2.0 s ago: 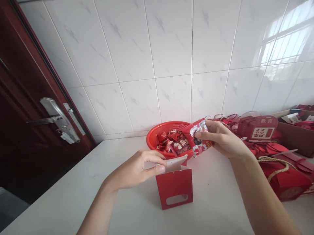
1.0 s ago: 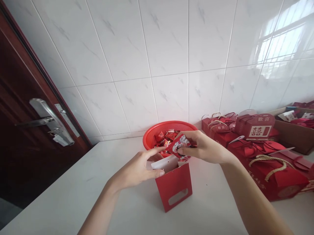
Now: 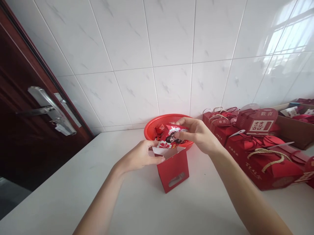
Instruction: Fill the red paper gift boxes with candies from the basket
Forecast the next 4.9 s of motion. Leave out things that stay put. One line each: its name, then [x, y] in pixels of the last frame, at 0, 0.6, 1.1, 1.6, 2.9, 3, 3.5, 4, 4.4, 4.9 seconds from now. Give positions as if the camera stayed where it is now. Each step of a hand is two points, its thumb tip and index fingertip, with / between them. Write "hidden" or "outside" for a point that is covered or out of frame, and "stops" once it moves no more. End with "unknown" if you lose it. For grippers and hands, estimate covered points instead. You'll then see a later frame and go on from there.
red paper gift box with window: [173, 168] [172, 169] [172, 169] [174, 178] [170, 178] [170, 179] [169, 180] [169, 179] [172, 174] [181, 173]
red and white cartoon snack packet: [170, 136] [170, 146] [168, 148] [171, 144] [165, 159] [165, 160] hidden hidden hidden hidden
left hand: [165, 158]/[170, 150] [167, 158]/[173, 150] [167, 154]/[172, 152] [170, 156]/[176, 153] [164, 160]/[172, 162] [164, 160]/[172, 162] [166, 163]/[177, 156] [164, 161]/[177, 155] [167, 156]/[176, 151] [179, 155]/[175, 129]
right hand: [175, 135]/[176, 130] [181, 142]/[177, 139] [174, 149]/[179, 144] [178, 144]/[171, 134] [174, 162]/[177, 166] [175, 163]/[178, 165] [174, 167]/[169, 164] [162, 157]/[161, 153] [177, 150]/[175, 146] [190, 158]/[186, 151]

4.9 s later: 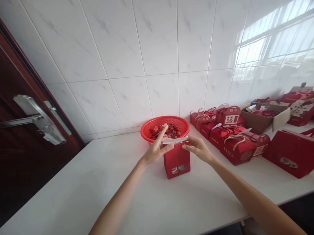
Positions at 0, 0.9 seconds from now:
left hand: [174, 145]/[168, 126] [175, 152]/[177, 151]
right hand: [182, 145]/[179, 142] [189, 142]/[185, 145]

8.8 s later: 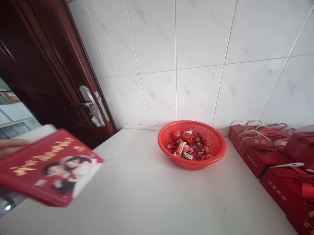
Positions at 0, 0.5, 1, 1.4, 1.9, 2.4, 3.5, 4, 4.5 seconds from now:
red gift box with wedding couple print: hidden [163, 191] [184, 194] stops
handful of red wrapped candies: hidden hidden hidden hidden hidden hidden [190, 145] [193, 137] [205, 134]

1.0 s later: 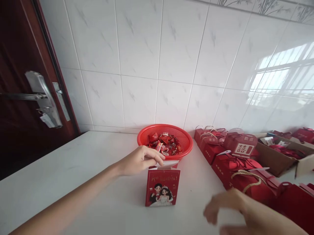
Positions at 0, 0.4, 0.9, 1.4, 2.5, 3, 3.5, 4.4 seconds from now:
handful of red wrapped candies: hidden hidden hidden hidden [166, 145] [169, 138] [179, 135] [181, 137]
left hand: [158, 162]/[164, 167] [159, 149]/[164, 152] [161, 151]/[156, 149] [163, 156]/[161, 153] [164, 149]/[166, 143] [165, 142]/[166, 135] [165, 137]/[167, 132] [156, 150]/[160, 149]
right hand: [212, 215]/[204, 208] [175, 138]/[174, 139] [171, 139]/[170, 139] [170, 138]/[170, 139] [171, 136]/[171, 138] [169, 137]/[175, 139] [177, 131]/[178, 133] [178, 133]/[179, 135]

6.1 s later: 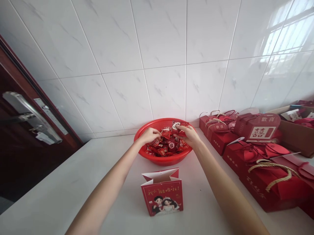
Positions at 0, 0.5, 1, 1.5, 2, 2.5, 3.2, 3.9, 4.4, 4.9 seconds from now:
left hand: [161, 137]/[162, 139] [157, 153]/[158, 143] [160, 151]/[162, 144] [166, 133]/[166, 133] [169, 129]/[170, 123] [154, 144]/[157, 144] [159, 145]/[163, 141] [161, 156]/[165, 151] [161, 153]/[166, 147] [163, 144]/[167, 137]

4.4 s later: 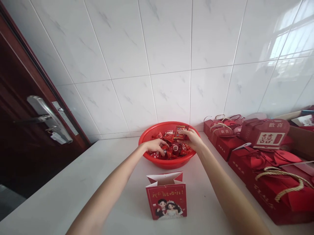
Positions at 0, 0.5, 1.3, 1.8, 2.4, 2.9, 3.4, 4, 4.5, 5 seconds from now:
red gift box with wedding couple print: [167, 197] [167, 197] [167, 197] [167, 197] [167, 197] [167, 197] [167, 196] [168, 190] [171, 192] [172, 191]
handful of red wrapped candies: [181, 133] [181, 133] [181, 133] [181, 133] [179, 134] [174, 132] [178, 145] [171, 153] [167, 158] [168, 162]
left hand: [165, 155]/[170, 149] [167, 147]/[172, 140] [164, 154]/[171, 148] [167, 155]/[171, 154] [171, 145]/[163, 145] [171, 140]/[169, 139] [161, 180]/[162, 186] [168, 180]/[171, 162] [167, 182]/[168, 174] [165, 167]/[164, 178]
right hand: [178, 132]/[180, 131] [178, 132]/[180, 131] [178, 133]/[179, 131] [177, 133]/[179, 131] [176, 133]/[177, 131] [169, 137]/[170, 133] [175, 155]/[172, 147] unknown

